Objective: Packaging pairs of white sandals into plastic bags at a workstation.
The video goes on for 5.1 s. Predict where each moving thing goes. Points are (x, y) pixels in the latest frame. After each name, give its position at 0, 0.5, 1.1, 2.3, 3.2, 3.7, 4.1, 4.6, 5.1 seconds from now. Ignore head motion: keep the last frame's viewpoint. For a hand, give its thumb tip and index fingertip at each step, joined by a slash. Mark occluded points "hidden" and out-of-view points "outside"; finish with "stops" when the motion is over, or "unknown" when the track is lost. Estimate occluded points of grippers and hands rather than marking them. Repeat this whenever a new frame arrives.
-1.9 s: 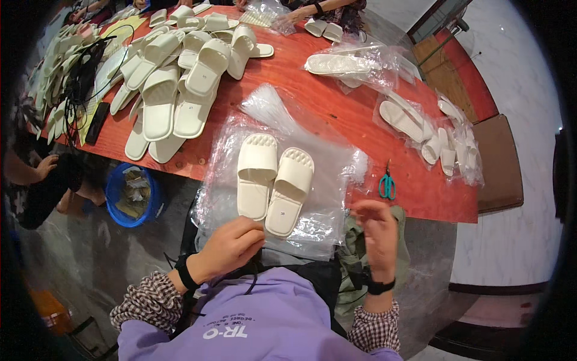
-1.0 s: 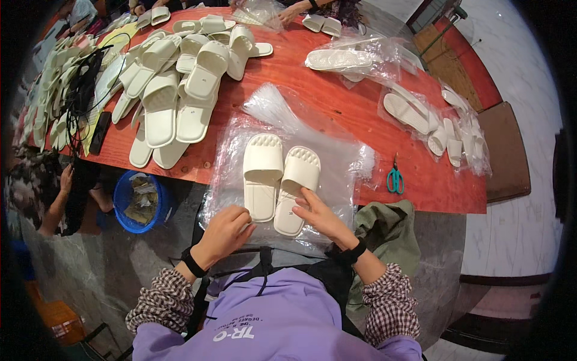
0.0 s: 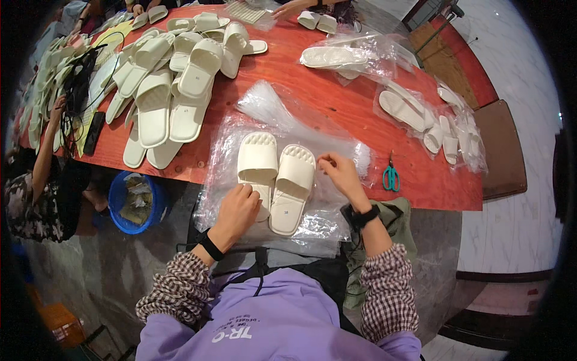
left hand: (258, 204)/(255, 202) (261, 200)/(257, 197) (260, 199)/(261, 177) (275, 146)/(277, 146) (278, 151)/(280, 151) stops
right hand: (317, 164)/(316, 161) (297, 142)/(301, 143) (248, 146)/(246, 142) (296, 151)/(295, 138) (292, 149)/(289, 145) (290, 150)/(287, 147) (289, 151)/(287, 148) (291, 151)/(288, 149) (294, 151)/(292, 148)

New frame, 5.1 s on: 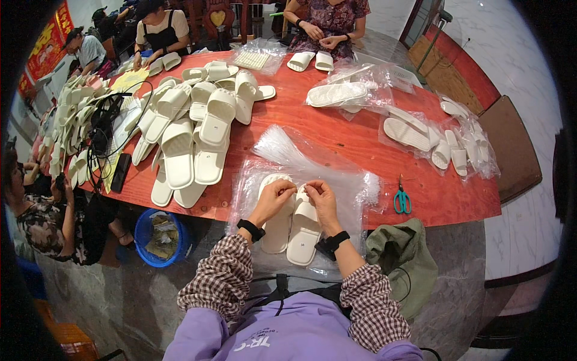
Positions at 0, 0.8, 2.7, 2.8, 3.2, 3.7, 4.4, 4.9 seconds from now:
pair of white sandals with bumpy toe beds: (291, 220) (291, 220) (282, 209) (280, 210) (201, 125) (205, 110) stops
left hand: (293, 190)/(294, 190) (292, 190)/(292, 190) (289, 229)/(286, 216) (285, 229)/(283, 216) (197, 146)/(197, 138) (296, 237)/(309, 212) (303, 227)/(311, 207) (296, 225)/(308, 203)
right hand: (307, 187)/(306, 185) (301, 189)/(300, 188) (321, 242)/(333, 200) (321, 242)/(333, 200) unknown

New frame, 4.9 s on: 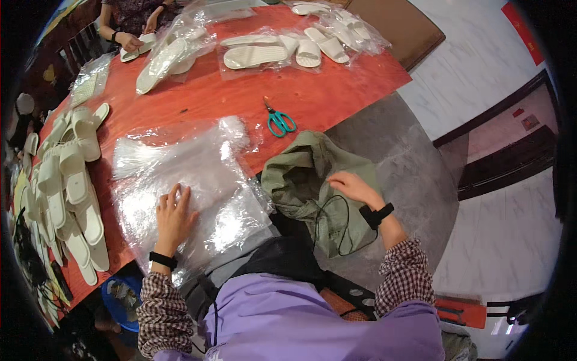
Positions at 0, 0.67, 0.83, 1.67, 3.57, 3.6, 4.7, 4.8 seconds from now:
left hand: (194, 216)/(187, 189) (190, 224)/(187, 193) (188, 225)/(187, 192) (227, 223)/(234, 186) (215, 239)/(214, 213) (215, 239)/(214, 213) unknown
right hand: (330, 182)/(325, 178) (346, 188)/(350, 190) (356, 187)/(361, 190) (320, 220)/(322, 213) (275, 178)/(277, 176) (277, 180)/(278, 177) (335, 206)/(347, 190) (340, 197)/(354, 182)

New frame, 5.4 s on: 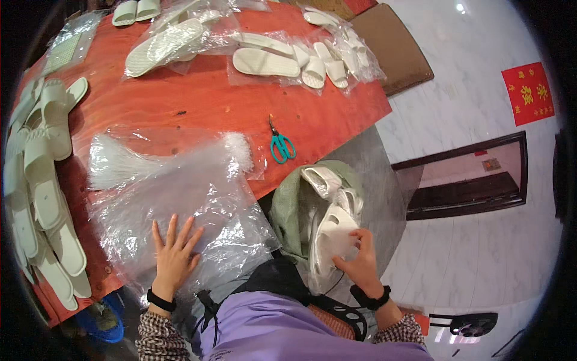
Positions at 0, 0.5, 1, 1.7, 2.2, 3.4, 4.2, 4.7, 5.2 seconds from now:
pair of smooth white sandals: (332, 239) (273, 167) (272, 154) (293, 136) (194, 222) (180, 221) stops
bagged white sandals: (326, 185) (235, 102) (180, 99) stops
clear plastic sandal bag: (332, 242) (269, 172) (271, 158) (294, 146) (191, 224) (179, 224) (177, 238) (176, 230) (176, 227)
left hand: (196, 257)/(201, 229) (201, 255)/(204, 228) (198, 258)/(201, 230) (198, 256)/(201, 227) (194, 240)/(197, 218) (169, 262)/(169, 243) (161, 307)/(158, 299) (162, 280)/(170, 255) (193, 245)/(191, 224)
right hand: (336, 258)/(352, 234) (264, 82)/(282, 63) (297, 171)/(306, 146) (329, 123)/(321, 76) (273, 158)/(252, 130) (210, 149)/(212, 145) (206, 211)/(205, 174) (207, 210)/(205, 174) (204, 213)/(200, 177)

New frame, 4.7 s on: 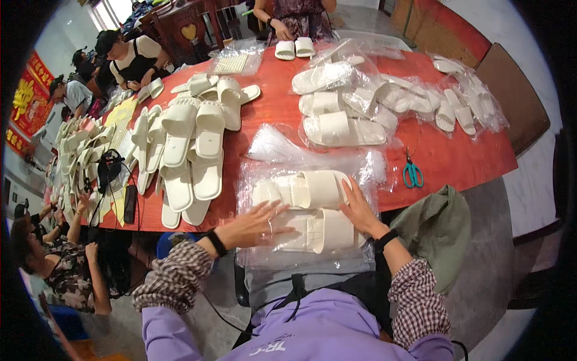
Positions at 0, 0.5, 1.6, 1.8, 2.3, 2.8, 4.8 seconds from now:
pair of smooth white sandals: (310, 210) (312, 208) (284, 218) (277, 227) (215, 232) (356, 216) (301, 201)
clear plastic sandal bag: (307, 215) (305, 213) (314, 215) (319, 217) (306, 215) stops
left hand: (272, 244)/(293, 225) (314, 233)/(321, 215) (286, 228)/(288, 217) (280, 235)/(282, 225) (216, 247)/(215, 238) (315, 272)/(316, 238) unknown
right hand: (339, 206)/(346, 181) (336, 209)/(342, 180) (334, 217)/(339, 185) (331, 223)/(330, 192) (332, 219)/(339, 186) (332, 215)/(336, 184) (345, 206)/(340, 189)

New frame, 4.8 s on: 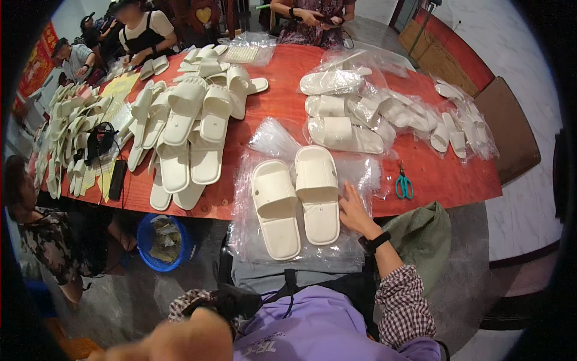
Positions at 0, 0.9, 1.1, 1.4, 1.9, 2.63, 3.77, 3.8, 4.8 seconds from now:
teal-handled scissors: (403, 184) (403, 184) (403, 184) (403, 184) (403, 184) (405, 187) (317, 241) (318, 241) (411, 194)
right hand: (338, 210)/(336, 194) (337, 203)/(341, 199) (334, 207)/(339, 202) (341, 208)/(343, 204) (393, 201)/(402, 188) (402, 195)/(407, 189) (315, 250)/(311, 243) (315, 251)/(311, 243) (409, 192)/(409, 190)

